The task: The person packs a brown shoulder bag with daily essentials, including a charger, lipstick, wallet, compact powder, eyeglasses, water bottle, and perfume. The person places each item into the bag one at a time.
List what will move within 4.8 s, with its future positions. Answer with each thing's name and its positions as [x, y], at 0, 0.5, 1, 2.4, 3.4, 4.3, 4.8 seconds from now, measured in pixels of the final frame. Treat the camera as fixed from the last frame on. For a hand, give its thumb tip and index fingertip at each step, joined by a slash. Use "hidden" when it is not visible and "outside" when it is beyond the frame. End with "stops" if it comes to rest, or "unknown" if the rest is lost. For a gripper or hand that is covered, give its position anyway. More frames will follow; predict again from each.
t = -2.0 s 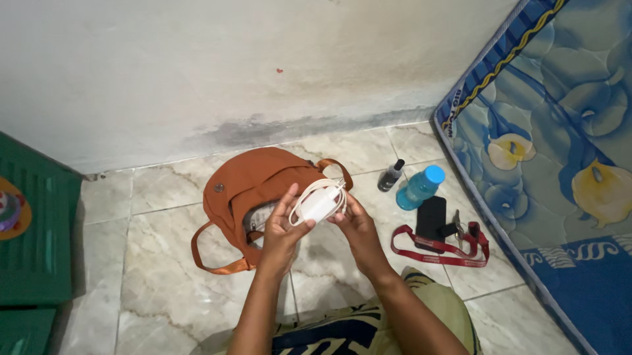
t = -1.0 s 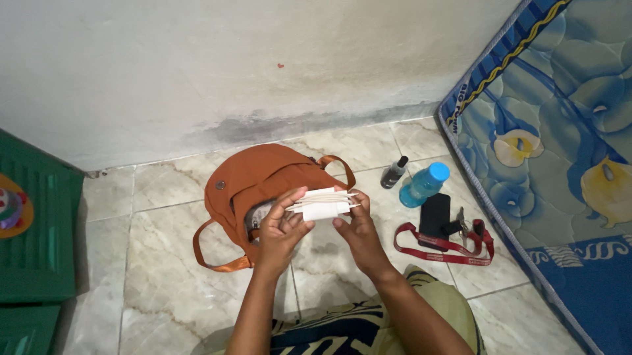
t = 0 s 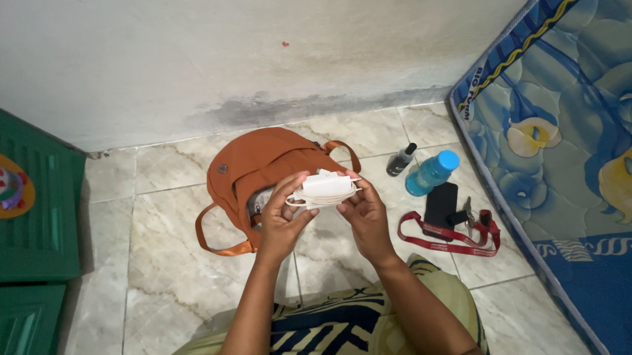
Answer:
white charger with coiled cable: [325, 188] [324, 189] [323, 193] [315, 193] [369, 194] [418, 205] [423, 204]
left hand: [317, 212]/[306, 177] [317, 213]/[306, 178] [318, 213]/[304, 178] [312, 204]/[294, 177] [310, 204]/[293, 189] [255, 211]/[246, 184] [246, 209]/[243, 183]
right hand: [338, 207]/[346, 172] [337, 208]/[347, 173] [337, 206]/[348, 173] [331, 209]/[339, 175] [379, 195]/[376, 184] [434, 194]/[449, 197] [290, 194]/[282, 190]

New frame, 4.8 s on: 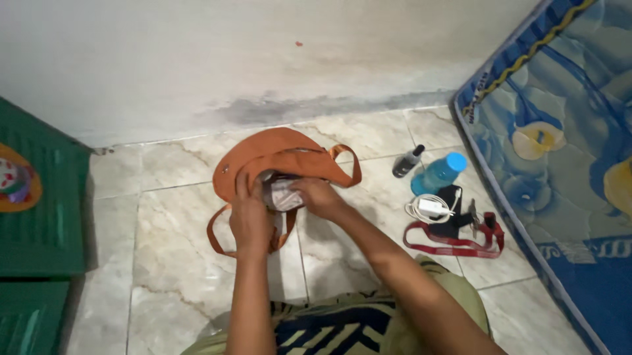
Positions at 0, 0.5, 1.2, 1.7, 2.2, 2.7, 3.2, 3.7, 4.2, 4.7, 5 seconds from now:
left hand: [259, 206]/[257, 180] [257, 204]/[263, 178] [321, 195]/[321, 176] [316, 194]/[318, 176] [316, 195]/[315, 178] stops
right hand: [300, 192]/[292, 188] [297, 183]/[296, 179] [373, 198]/[374, 181] [378, 191]/[380, 175] [382, 187]/[382, 172] [380, 186]/[381, 173] [376, 191]/[377, 178] [376, 190]/[378, 175] stops

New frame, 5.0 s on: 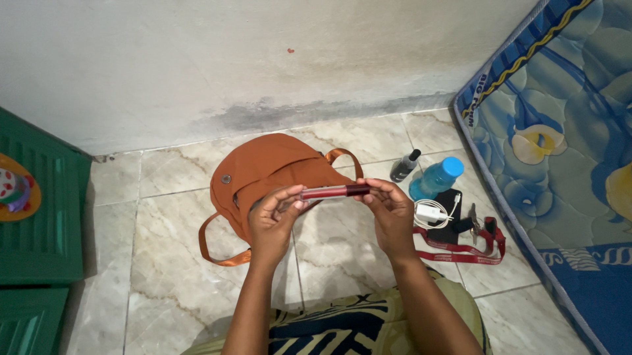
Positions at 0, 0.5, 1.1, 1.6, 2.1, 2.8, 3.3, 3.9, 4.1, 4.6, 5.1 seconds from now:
red lipstick tube: [335, 191] [335, 192] [330, 207] [461, 186] [459, 204] stops
pink wallet: hidden hidden hidden hidden hidden hidden hidden [301, 210] [336, 205] [337, 180] [337, 178]
left hand: [300, 203]/[300, 188] [300, 202]/[299, 185] [308, 198]/[307, 205] [319, 212]/[312, 216] [288, 208]/[279, 203] [252, 202]/[251, 170] [257, 206]/[252, 169] [275, 198]/[264, 185] [321, 215]/[309, 182] [325, 204]/[302, 166] [319, 203]/[301, 167]
right hand: [367, 195]/[367, 181] [366, 197]/[364, 182] [350, 213]/[342, 202] [465, 198]/[466, 192] [459, 201]/[472, 211] [436, 188]/[436, 187] [269, 172]/[267, 158] [314, 234]/[311, 202] [342, 230]/[347, 196] [356, 206]/[369, 175] [356, 202]/[370, 173]

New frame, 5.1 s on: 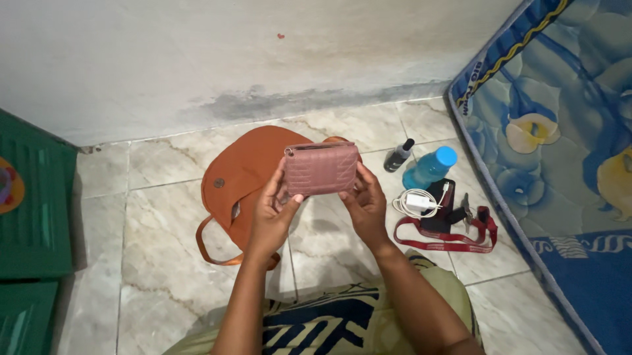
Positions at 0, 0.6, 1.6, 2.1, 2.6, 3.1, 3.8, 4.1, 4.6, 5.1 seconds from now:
pink wallet: [321, 169] [319, 167] [319, 171] [326, 178] [321, 179] [325, 176] [314, 178] [317, 176] [317, 177] [326, 182]
left hand: [303, 195]/[284, 158] [300, 195]/[282, 158] [301, 194]/[281, 156] [301, 195]/[289, 165] [290, 190]/[280, 166] [303, 203]/[285, 162] [295, 190]/[289, 173] [298, 192]/[290, 171] [299, 192]/[290, 171] [305, 197]/[296, 167]
right hand: [342, 193]/[356, 163] [340, 191]/[354, 162] [335, 198]/[351, 165] [350, 187]/[349, 171] [354, 184]/[342, 170] [357, 181]/[361, 151] [354, 182]/[334, 191] [356, 178]/[338, 189] [356, 178]/[339, 190] [337, 192]/[344, 162]

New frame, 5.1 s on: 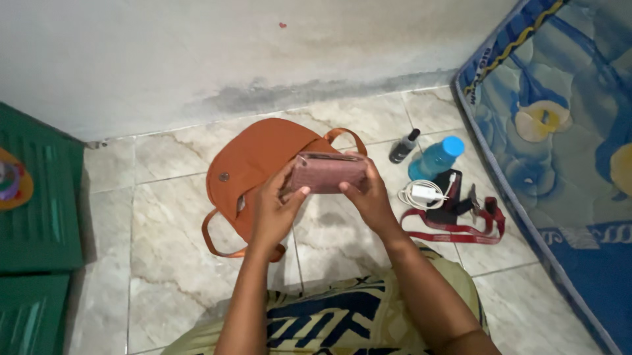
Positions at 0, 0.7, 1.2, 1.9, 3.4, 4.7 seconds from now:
pink wallet: [327, 174] [384, 179] [377, 178] stops
round peach powder compact: hidden hidden hidden hidden [334, 220] [313, 184]
brown shoulder bag: [262, 166] [262, 166] [256, 164] [264, 174] [230, 190] [230, 190]
left hand: [308, 189]/[298, 159] [272, 230]/[266, 211] [249, 211]/[246, 187] [248, 208]/[241, 176] [280, 200]/[271, 180] [300, 195]/[291, 166]
right hand: [339, 184]/[347, 153] [388, 179]/[405, 174] [382, 186]/[391, 179] [268, 177]/[258, 162] [310, 238]/[346, 197] [330, 206]/[342, 181]

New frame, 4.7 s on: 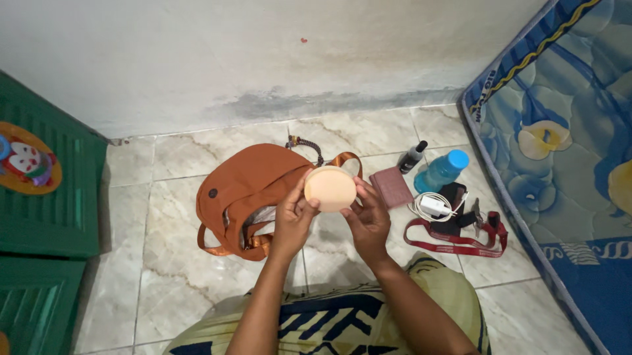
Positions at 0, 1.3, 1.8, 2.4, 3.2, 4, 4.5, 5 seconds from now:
round peach powder compact: [330, 188] [333, 185] [332, 185] [338, 197] [336, 195] [391, 165] [375, 145] [367, 143]
left hand: [318, 198]/[310, 171] [324, 205]/[310, 170] [325, 208]/[310, 170] [319, 201]/[317, 176] [320, 198]/[318, 171] [275, 220]/[270, 217] [242, 188]/[234, 181] [245, 192]/[243, 172]
right hand: [344, 210]/[357, 187] [346, 208]/[360, 187] [344, 206]/[352, 186] [349, 209]/[356, 188] [356, 204]/[361, 185] [394, 171]/[409, 167] [378, 148]/[394, 144] [290, 195]/[284, 194]

